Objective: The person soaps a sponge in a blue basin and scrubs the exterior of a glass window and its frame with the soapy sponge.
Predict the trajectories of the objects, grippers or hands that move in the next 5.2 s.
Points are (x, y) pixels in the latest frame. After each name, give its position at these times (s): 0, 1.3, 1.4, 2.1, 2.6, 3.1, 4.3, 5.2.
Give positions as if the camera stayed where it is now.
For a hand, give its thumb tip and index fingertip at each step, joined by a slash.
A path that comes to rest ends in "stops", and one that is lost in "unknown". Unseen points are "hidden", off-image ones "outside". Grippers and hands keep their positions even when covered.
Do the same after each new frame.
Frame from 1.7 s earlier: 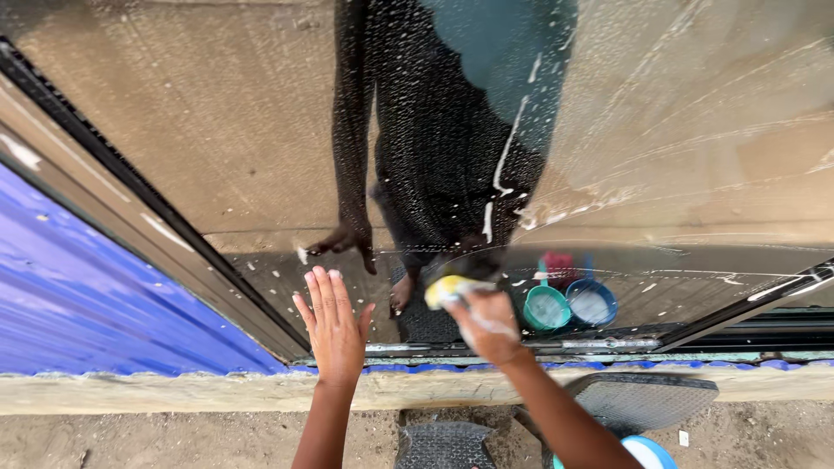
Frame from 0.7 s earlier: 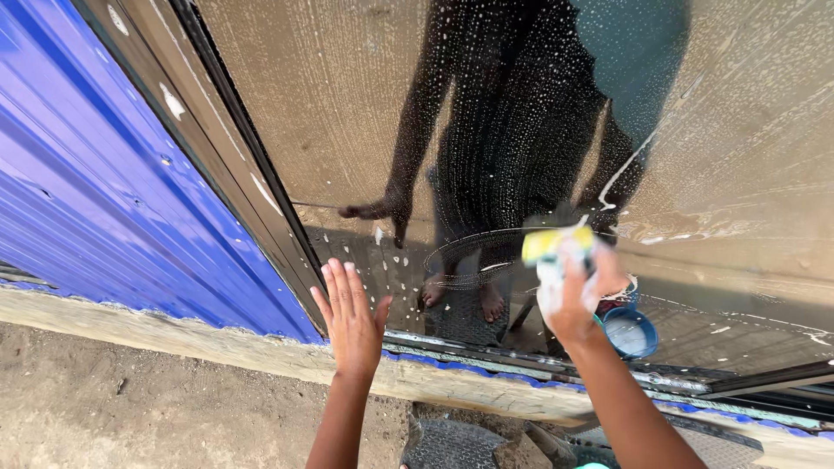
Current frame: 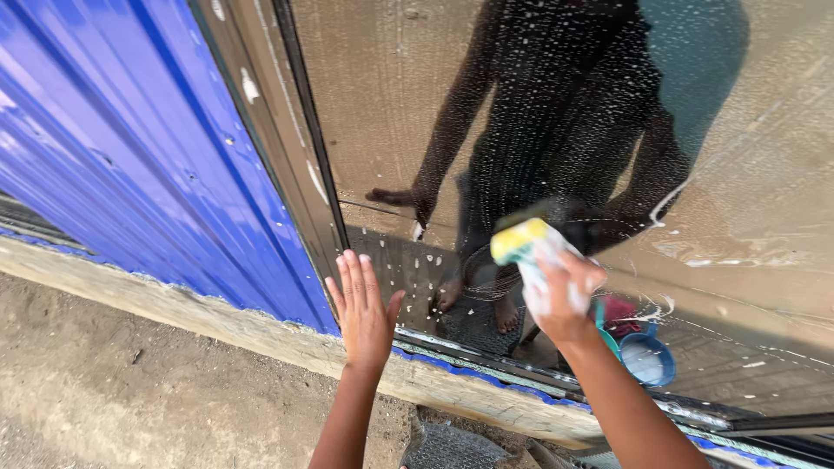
yellow and green sponge: (521, 242) (432, 252) (420, 210) (395, 235) (338, 211) (335, 156) (394, 228) (460, 278)
left hand: (402, 288)/(362, 256) (359, 289)/(313, 260) (359, 286)/(313, 258) (345, 281)/(318, 252) (338, 282)/(310, 254) (321, 277)/(298, 244) (358, 284)/(341, 249) (391, 283)/(378, 247)
right hand: (529, 260)/(534, 248) (447, 266)/(438, 252) (435, 233)/(429, 219) (410, 255)/(403, 243) (351, 238)/(341, 220) (349, 183)/(344, 167) (404, 253)/(395, 236) (470, 301)/(462, 287)

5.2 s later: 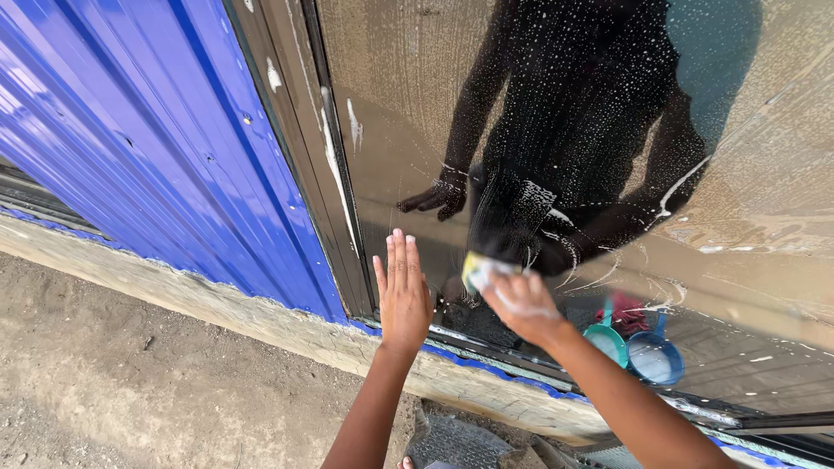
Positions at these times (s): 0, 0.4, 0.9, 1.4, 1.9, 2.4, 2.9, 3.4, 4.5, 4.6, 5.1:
yellow and green sponge: (483, 272) (562, 229) (556, 310) (666, 242) (512, 189) (386, 208) outside (362, 209) (365, 143) (366, 169) (393, 234)
left hand: (418, 275)/(407, 238) (442, 273)/(434, 237) (480, 284)/(478, 246) (491, 286)/(484, 249) (435, 276)/(421, 239) (369, 263)/(342, 232) (395, 244)/(371, 207) (357, 268)/(327, 238) (352, 286)/(327, 255) stops
right hand: (493, 296)/(485, 282) (574, 248)/(583, 233) (567, 331)/(550, 318) (671, 265)/(684, 258) (521, 213)/(514, 201) (394, 226)/(385, 216) (388, 24)/outside (375, 230)/(372, 223) (371, 170)/(373, 163) (371, 195)/(374, 190) (398, 252)/(395, 248)

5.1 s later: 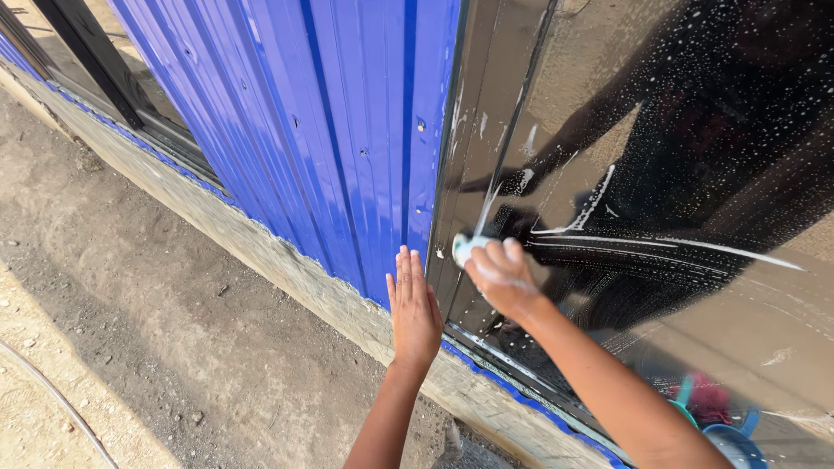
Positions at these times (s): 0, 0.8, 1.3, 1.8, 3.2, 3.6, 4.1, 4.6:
yellow and green sponge: (470, 250) (488, 240) (549, 17) (480, 240) (531, 240) (507, 306) (610, 248) (538, 334)
left hand: (425, 288)/(411, 253) (423, 285)/(408, 250) (447, 282)/(436, 244) (441, 285)/(429, 252) (442, 294)/(430, 259) (479, 303)/(471, 267) (501, 309)/(496, 272) (508, 316)/(503, 278)
right hand: (471, 270)/(469, 265) (491, 266)/(487, 248) (575, 33)/outside (482, 264)/(481, 249) (532, 265)/(536, 256) (515, 331)/(507, 316) (612, 281)/(615, 274) (542, 351)/(531, 337)

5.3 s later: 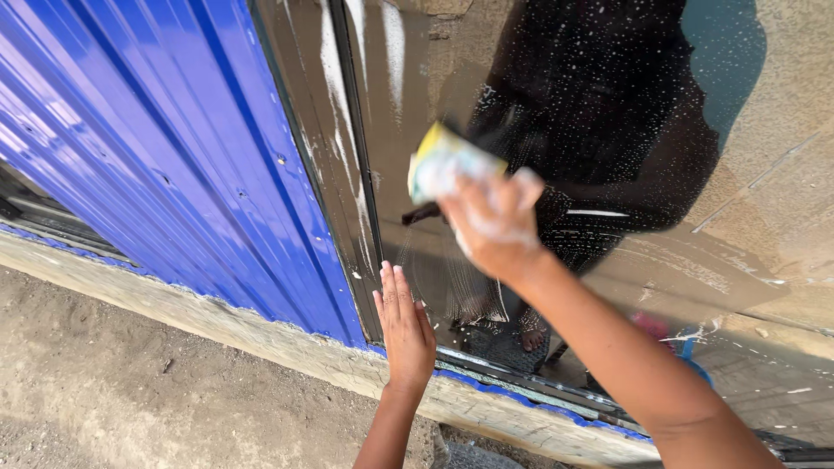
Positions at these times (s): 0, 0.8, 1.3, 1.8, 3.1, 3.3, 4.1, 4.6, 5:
yellow and green sponge: (447, 165) (558, 188) (518, 319) (616, 246) (600, 341) (687, 279) (664, 352) (738, 327) (738, 355)
left hand: (415, 301)/(395, 267) (450, 299)/(435, 261) (469, 313)/(456, 274) (500, 307)/(489, 269) (559, 320)/(545, 281) (562, 320)/(549, 282) (586, 327)/(571, 289) (615, 333)/(602, 293) (635, 341)/(624, 298)
right hand: (447, 206)/(441, 189) (555, 224)/(557, 221) (530, 339)/(518, 327) (614, 274)/(615, 269) (617, 368)/(600, 352) (688, 297)/(690, 296) (664, 371)/(664, 369) (739, 348)/(741, 350) (722, 370)/(727, 365)

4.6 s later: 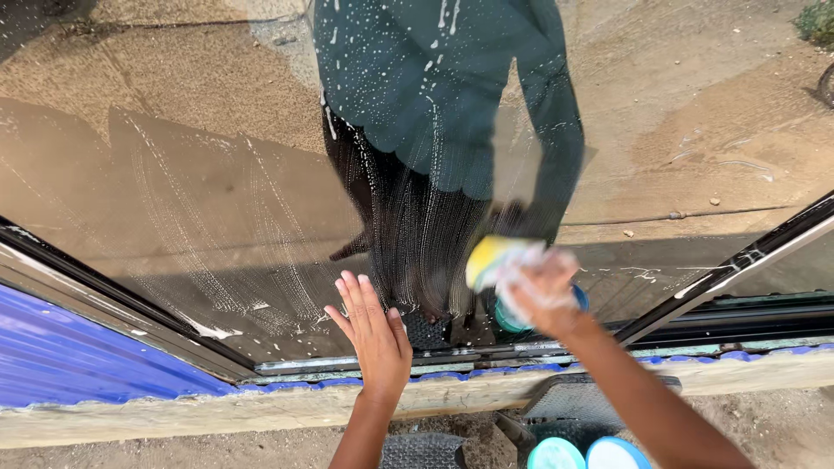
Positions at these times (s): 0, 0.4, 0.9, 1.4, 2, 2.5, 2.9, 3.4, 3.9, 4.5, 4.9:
yellow and green sponge: (502, 262) (514, 286) (532, 285) (575, 246) (577, 290) (615, 227) (829, 213) (760, 154) (645, 153) outside (805, 35)
left hand: (390, 308)/(362, 277) (409, 309)/(382, 275) (425, 307)/(395, 273) (435, 309)/(406, 273) (469, 309)/(445, 271) (492, 309)/(471, 267) (480, 307)/(457, 267) (475, 304)/(452, 262) (479, 304)/(456, 261) (463, 304)/(447, 263) (464, 310)/(450, 271)
right hand: (509, 280)/(506, 282) (508, 302)/(505, 298) (531, 309)/(521, 307) (582, 273)/(589, 267) (564, 314)/(570, 303) (610, 240)/(657, 204) outside (800, 166)/outside (695, 173)/(746, 154) outside outside

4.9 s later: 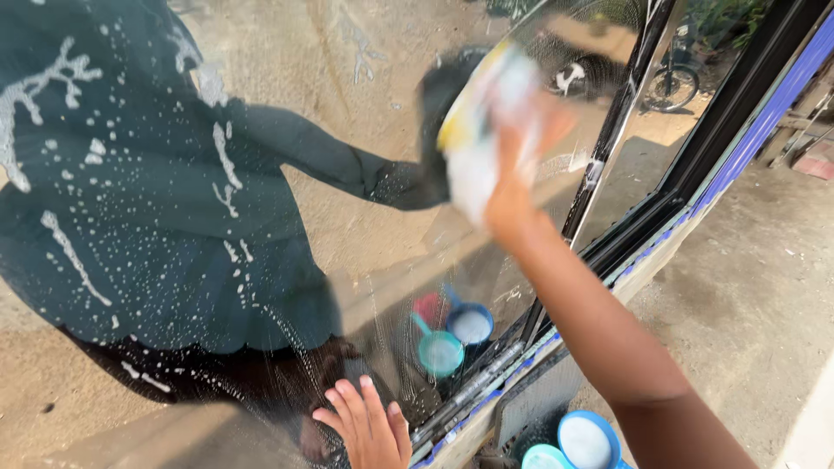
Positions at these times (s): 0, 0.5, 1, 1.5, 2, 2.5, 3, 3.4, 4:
yellow and green sponge: (485, 102) (660, 36) outside outside outside (463, 83) (575, 139) (421, 306) (538, 237)
left hand: (394, 407)/(360, 381) (382, 402)/(348, 382) (374, 395)/(340, 377) (373, 392)/(339, 372) (360, 364)/(328, 340) (327, 343)/(299, 306) (166, 408)/(89, 385) (116, 466)/outside outside
right hand: (511, 118)/(530, 66) (660, 28)/(688, 31) outside outside outside (483, 179)/(510, 147) (593, 153)/(592, 129) (478, 259)/(487, 232) (555, 247)/(550, 242)

